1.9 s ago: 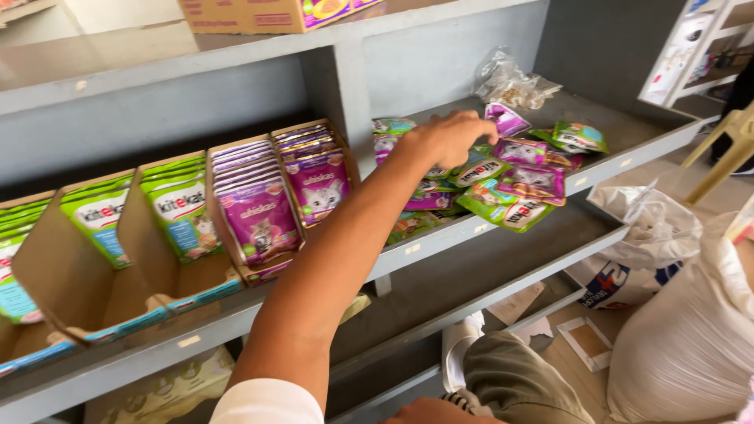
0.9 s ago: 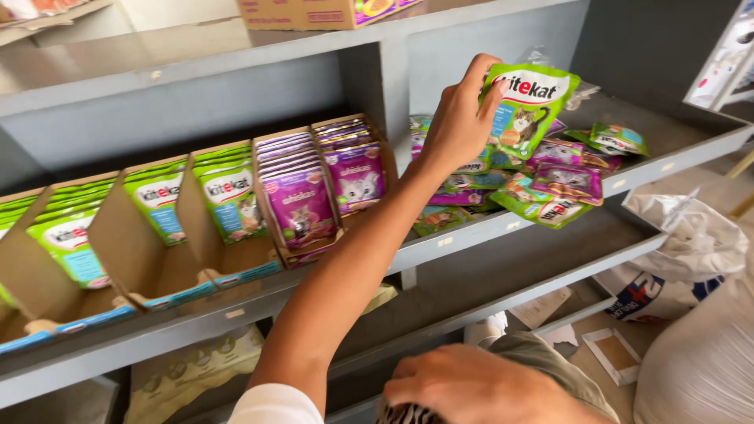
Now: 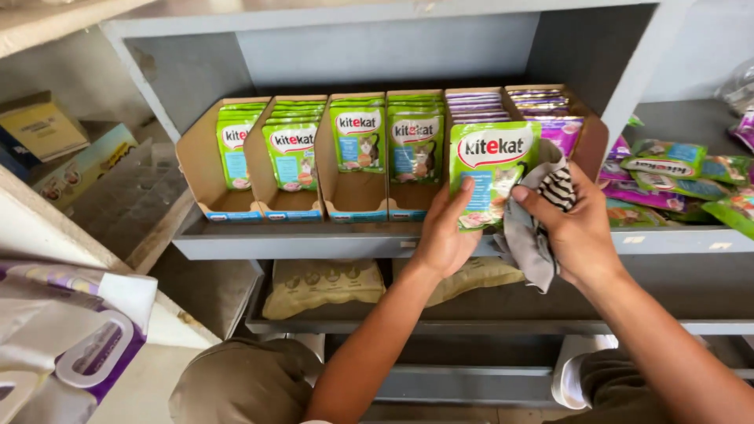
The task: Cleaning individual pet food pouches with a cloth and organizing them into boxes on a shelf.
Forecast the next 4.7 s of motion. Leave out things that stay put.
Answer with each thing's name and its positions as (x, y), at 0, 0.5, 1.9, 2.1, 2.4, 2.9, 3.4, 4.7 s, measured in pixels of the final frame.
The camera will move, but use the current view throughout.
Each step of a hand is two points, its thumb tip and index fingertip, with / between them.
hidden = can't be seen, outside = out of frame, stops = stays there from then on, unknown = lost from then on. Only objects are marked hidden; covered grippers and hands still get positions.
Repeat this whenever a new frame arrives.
green Kitekat pouch: (492, 174) (485, 182) (480, 184) (479, 195) (486, 195) (492, 202) (500, 199) (500, 185)
black-and-white striped cloth: (540, 214) (479, 224) (484, 216) (503, 203) (514, 198) (499, 206) (495, 217) (500, 204)
left hand: (470, 186)/(492, 165) (436, 214)/(475, 180) (403, 209)/(461, 181) (403, 206)/(472, 177) (410, 203)/(487, 179) (417, 209)/(484, 187) (426, 207)/(480, 184) (437, 199)/(490, 178)
right hand: (524, 195)/(536, 187) (456, 271)/(462, 226) (465, 252)/(470, 193) (481, 235)/(500, 178) (485, 231)/(507, 169) (481, 239)/(488, 182) (480, 251)/(478, 189) (487, 240)/(483, 180)

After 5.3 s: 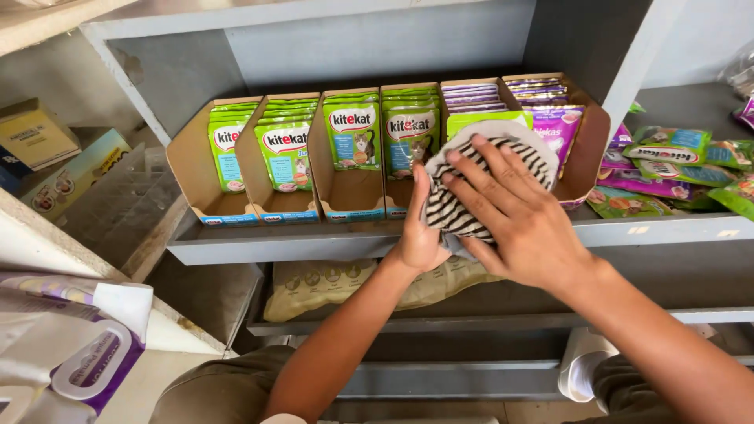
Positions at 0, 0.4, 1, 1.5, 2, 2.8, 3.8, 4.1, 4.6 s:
green Kitekat pouch: (485, 163) (477, 166) (489, 175) (489, 167) (493, 170) (466, 155) (442, 150) stops
black-and-white striped cloth: (488, 184) (498, 169) (508, 195) (490, 212) (509, 208) (495, 212) (498, 210) (497, 213) (480, 231)
left hand: (417, 169)/(482, 154) (405, 165)/(479, 145) (435, 170)/(505, 159) (425, 175)/(495, 171) (428, 176)/(505, 172) (435, 168)/(484, 145) (410, 152)/(463, 124) stops
right hand: (464, 221)/(458, 161) (484, 214)/(478, 154) (496, 234)/(499, 167) (486, 253)/(474, 192) (492, 251)/(489, 186) (485, 250)/(482, 189) (479, 260)/(476, 195) (476, 263)/(474, 199) (470, 274)/(461, 212)

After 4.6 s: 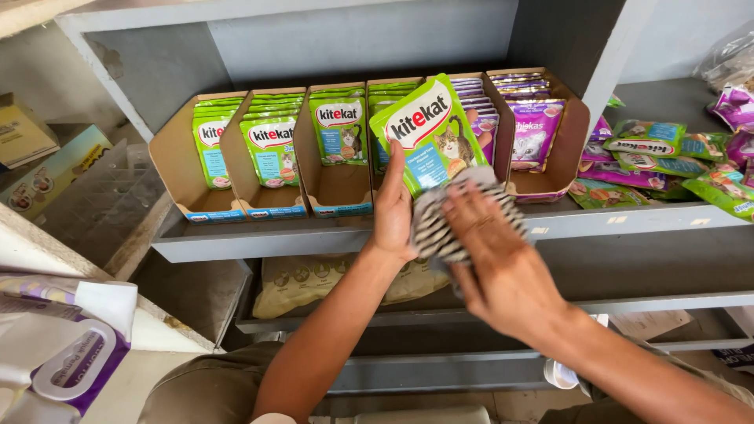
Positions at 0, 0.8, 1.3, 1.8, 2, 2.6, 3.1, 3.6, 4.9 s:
green Kitekat pouch: (431, 139) (425, 141) (429, 141) (420, 143) (422, 144) (450, 161) (466, 166) (458, 167) (470, 171)
black-and-white striped cloth: (468, 219) (484, 198) (461, 219) (483, 194) (470, 213) (482, 186) (452, 192) (471, 174) (462, 197)
left hand: (396, 143)/(446, 110) (394, 146)/(450, 118) (393, 148)/(448, 128) (385, 140)/(437, 110) (384, 143)/(439, 126) (364, 155)/(456, 133) (401, 169)/(452, 146) (386, 159)/(458, 142) (398, 161)/(468, 153)
right hand: (458, 262)/(449, 200) (467, 243)/(463, 181) (459, 254)/(449, 194) (470, 239)/(464, 176) (462, 250)/(453, 190) (469, 213)/(474, 151) (443, 229)/(433, 165) (446, 215)/(450, 147) (449, 230)/(441, 171)

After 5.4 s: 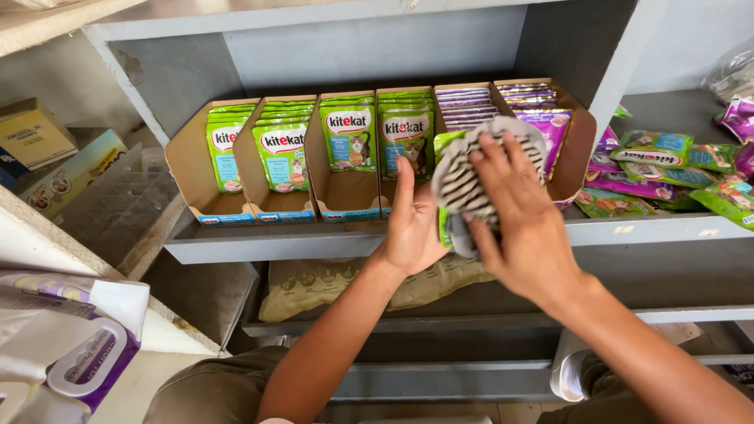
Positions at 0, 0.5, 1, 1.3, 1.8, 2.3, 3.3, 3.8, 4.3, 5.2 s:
green Kitekat pouch: (474, 186) (456, 167) (461, 169) (451, 178) (473, 183) (474, 182) (473, 175) (477, 181) (466, 189) (417, 150)
black-and-white striped cloth: (488, 179) (464, 218) (519, 202) (512, 198) (476, 192) (480, 194) (470, 200) (484, 190) (484, 186) (469, 196)
left hand: (398, 162)/(481, 153) (392, 169)/(462, 136) (427, 162)/(452, 145) (422, 171)/(459, 155) (407, 177)/(477, 166) (407, 180)/(474, 162) (398, 176)/(470, 160) (395, 176)/(474, 159) (402, 172)/(475, 154) (384, 156)/(423, 134)
right hand: (467, 225)/(464, 158) (442, 249)/(475, 160) (504, 189)/(521, 167) (497, 224)/(506, 177) (463, 227)/(455, 174) (454, 236)/(454, 179) (453, 233)/(451, 177) (462, 222)/(465, 170) (468, 215)/(470, 158) (455, 240)/(449, 184)

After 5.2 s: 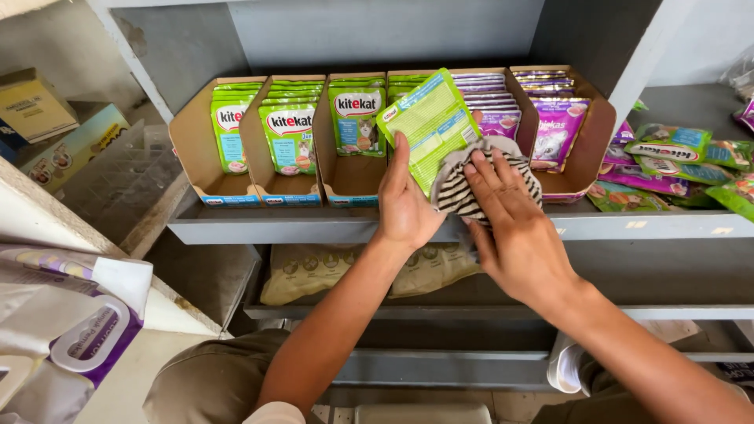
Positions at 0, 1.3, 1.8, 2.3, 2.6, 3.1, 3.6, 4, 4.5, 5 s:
green Kitekat pouch: (434, 134) (478, 170) (478, 169) (496, 136) (502, 146) (378, 46) (371, 55) (364, 82) (365, 125) (366, 129)
black-and-white striped cloth: (485, 184) (491, 173) (479, 189) (500, 210) (510, 220) (549, 166) (447, 225) (397, 185) (396, 191) (396, 192)
left hand: (399, 139)/(440, 118) (408, 143)/(492, 138) (415, 151)/(487, 139) (450, 153)/(455, 90) (481, 134)/(509, 64) (360, 38)/outside (352, 45)/(349, 20) (340, 67)/(353, 44) (348, 100)/(356, 77) (379, 152)/(382, 155)
right hand: (468, 228)/(466, 170) (483, 204)/(478, 146) (467, 210)/(464, 151) (484, 194)/(496, 174) (516, 197)/(515, 186) (569, 151)/(550, 161) (457, 248)/(435, 205) (413, 206)/(388, 156) (409, 213)/(398, 183) (405, 212)/(393, 182)

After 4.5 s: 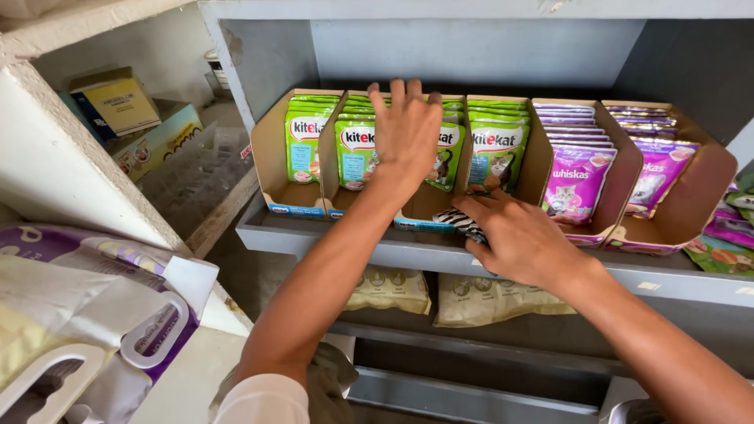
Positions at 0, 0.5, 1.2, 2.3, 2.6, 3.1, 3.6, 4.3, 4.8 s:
green Kitekat pouch: (434, 151) (432, 154) (431, 150) (413, 147) stops
black-and-white striped cloth: (463, 221) (463, 223) (466, 226) hidden hidden hidden outside (662, 220) (609, 239)
green Kitekat Junior pouch: outside outside outside outside outside outside (680, 138) (617, 154) (563, 174)
left hand: (421, 126)/(432, 104) (443, 179)/(444, 181) (451, 172)/(447, 174) outside outside outside (677, 181)/(662, 140) (554, 205)/(564, 190) (517, 201)/(518, 201)
right hand: (476, 246)/(465, 214) (472, 245)/(461, 212) (475, 248)/(460, 207) outside outside outside outside (645, 187)/(656, 164) (590, 204)/(600, 182)

